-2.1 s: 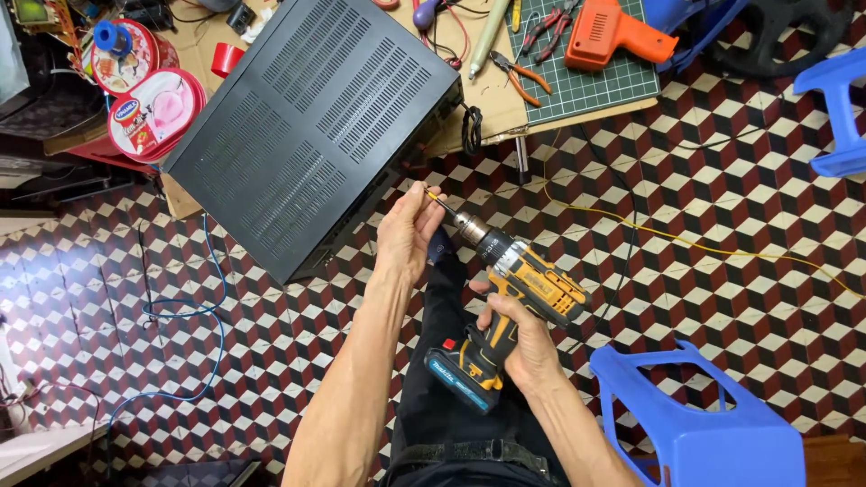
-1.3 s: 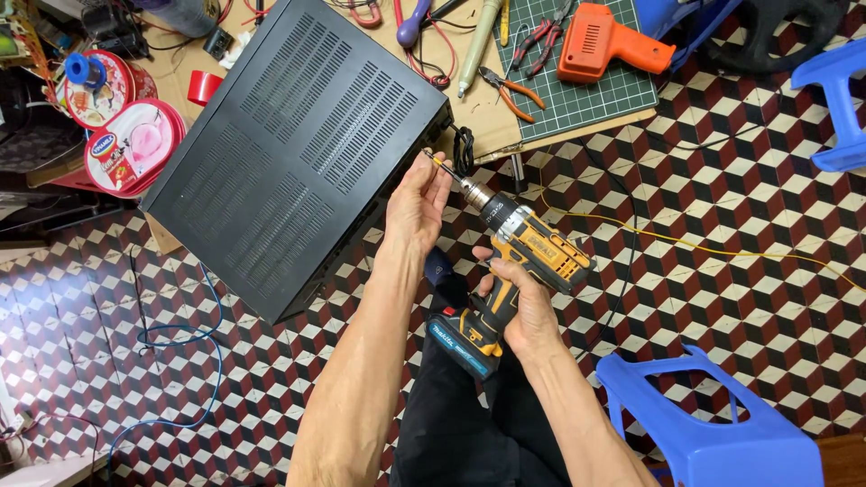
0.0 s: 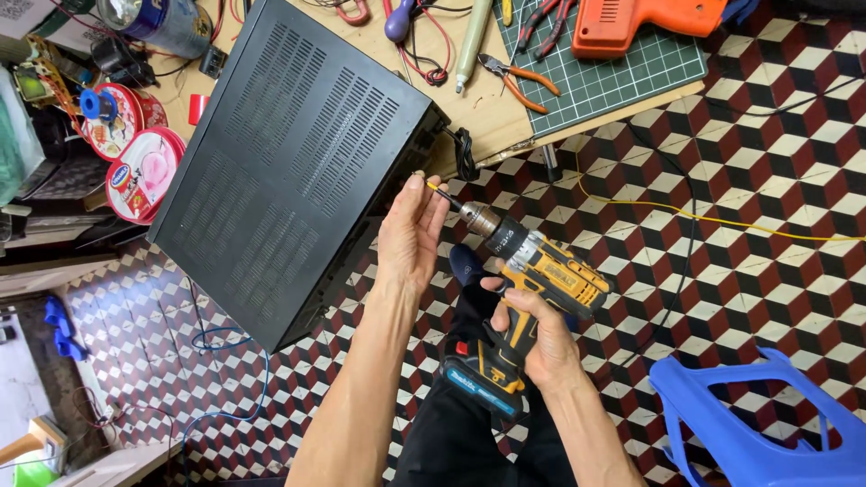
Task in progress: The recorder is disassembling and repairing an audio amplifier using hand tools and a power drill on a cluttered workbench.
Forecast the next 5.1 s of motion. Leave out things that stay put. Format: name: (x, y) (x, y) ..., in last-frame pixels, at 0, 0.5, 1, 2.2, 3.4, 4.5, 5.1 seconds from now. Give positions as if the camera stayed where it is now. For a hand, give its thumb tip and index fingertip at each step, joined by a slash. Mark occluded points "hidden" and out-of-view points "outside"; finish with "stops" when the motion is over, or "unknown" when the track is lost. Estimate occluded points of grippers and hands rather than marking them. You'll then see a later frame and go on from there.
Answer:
yellow and black cordless drill: (536, 280) (540, 273) (540, 279) (535, 261) stops
small dark screw: (421, 179) (421, 169) (419, 175) (416, 153) stops
left hand: (412, 181)/(422, 176) (380, 188)/(369, 161) (396, 158)/(371, 149) (407, 159)/(374, 154) (409, 157)/(375, 153) (410, 168)/(381, 153) (409, 168)/(380, 154)
right hand: (512, 293)/(501, 263) (518, 289)/(504, 260) (516, 294)/(503, 263) (505, 277)/(499, 245) (498, 279)/(492, 262) (497, 274)/(495, 244) (496, 277)/(496, 245)

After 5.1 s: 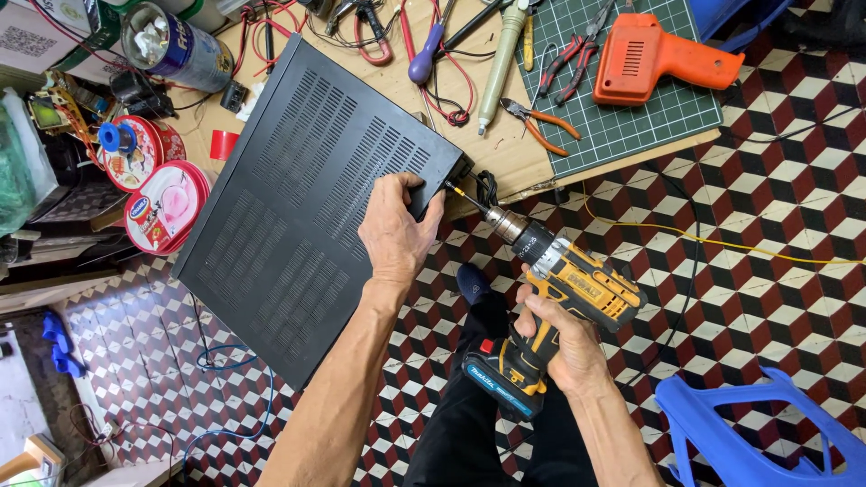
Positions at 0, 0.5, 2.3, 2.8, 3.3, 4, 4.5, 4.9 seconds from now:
yellow and black cordless drill: (566, 283) (561, 283) hidden hidden (366, 430) outside outside outside
small dark screw: hidden hidden hidden hidden hidden outside (403, 468) (372, 409)
left hand: (441, 198)/(413, 185) (442, 199)/(414, 186) (150, 273)/(146, 266) (192, 222)/(191, 224) (164, 239)/(171, 240) outside (396, 463)/(404, 463) (363, 419)/(383, 404)

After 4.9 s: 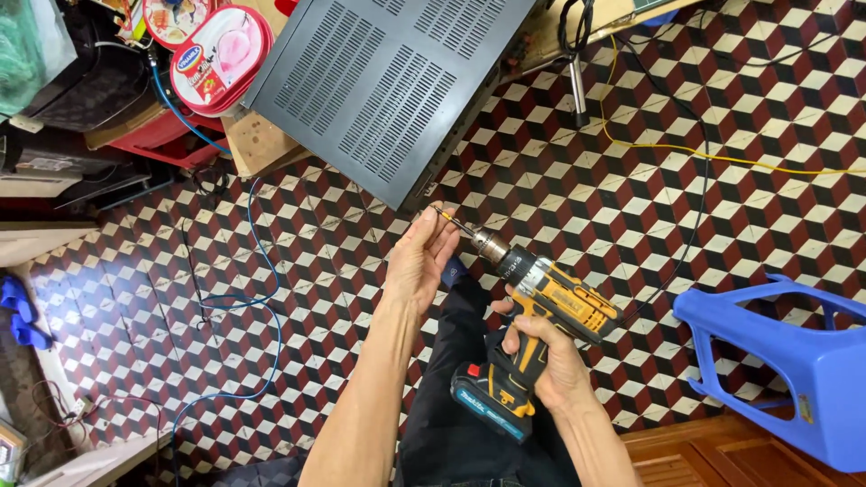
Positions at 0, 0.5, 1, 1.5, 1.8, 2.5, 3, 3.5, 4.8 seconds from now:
yellow and black cordless drill: (549, 300) (533, 290) (534, 289) (537, 289) (538, 286) (536, 290) (535, 285) (537, 287) (547, 281)
left hand: (429, 212)/(444, 209) (421, 204)/(430, 202) (426, 205)/(435, 203) (421, 217)/(403, 176) (419, 217)/(406, 176) (420, 217)/(406, 179) (419, 216)/(403, 177) (420, 215)/(405, 176) (438, 217)/(445, 208)
right hand: (520, 319)/(509, 290) (506, 307)/(498, 280) (507, 307)/(501, 280) (506, 305)/(505, 279) (508, 305)/(504, 278) (505, 306)/(498, 289) (503, 302)/(502, 277) (502, 306)/(500, 284) (520, 299)/(515, 278)

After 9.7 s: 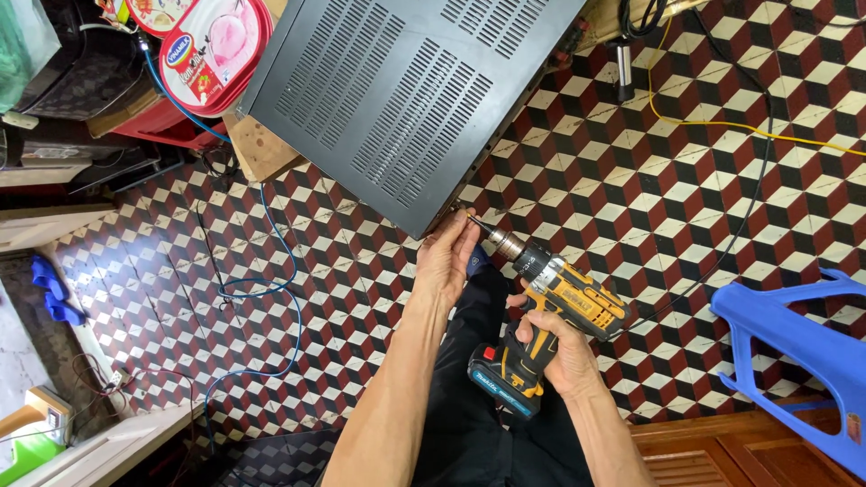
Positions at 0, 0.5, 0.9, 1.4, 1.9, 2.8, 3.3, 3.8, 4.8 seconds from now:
yellow and black cordless drill: (559, 295) (553, 291) (556, 287) (558, 289) (560, 282) hidden hidden (439, 244) (434, 436)
left hand: (458, 217)/(461, 211) (487, 223)/(492, 212) (508, 228)/(510, 227) (508, 237)/(512, 230) (505, 229)/(510, 220) (248, 226)/(271, 219) (200, 89)/(195, 81) (222, 74)/(222, 72) (433, 272)/(439, 276)

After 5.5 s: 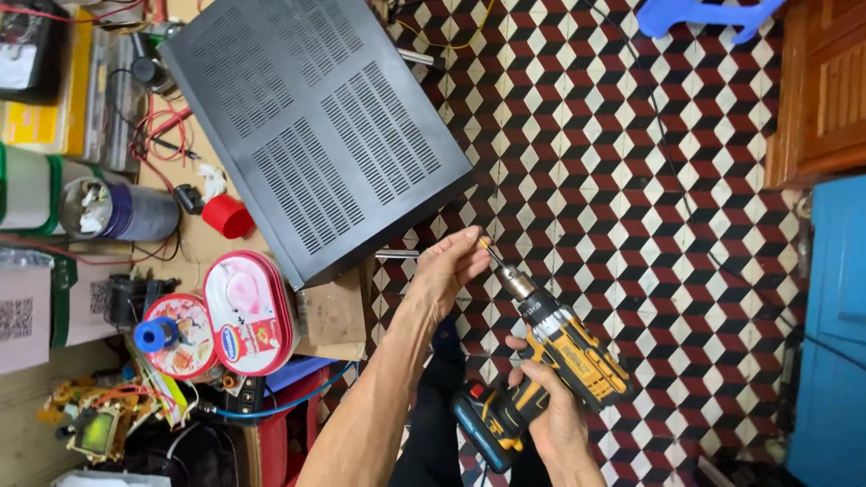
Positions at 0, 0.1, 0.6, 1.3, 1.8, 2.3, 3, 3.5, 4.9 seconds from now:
yellow and black cordless drill: (560, 349) (553, 339) (548, 330) (538, 328) (535, 328) (539, 330) stops
small dark screw: (479, 237) (477, 228) (477, 216) (473, 218) (473, 218) (480, 218) stops
left hand: (474, 235)/(481, 237) (470, 228)/(478, 229) (468, 218)/(475, 219) (466, 216)/(472, 217) (465, 223)/(470, 220) (460, 229)/(456, 219) (461, 228)/(460, 219) (460, 227)/(461, 219) (453, 233)/(456, 224)
right hand: (527, 365)/(531, 331) (520, 353)/(525, 323) (512, 338)/(518, 312) (506, 333)/(511, 309) (503, 335)/(508, 307) (506, 334)/(507, 309) (505, 333)/(510, 309) (503, 330)/(511, 303) (505, 336)/(515, 310)

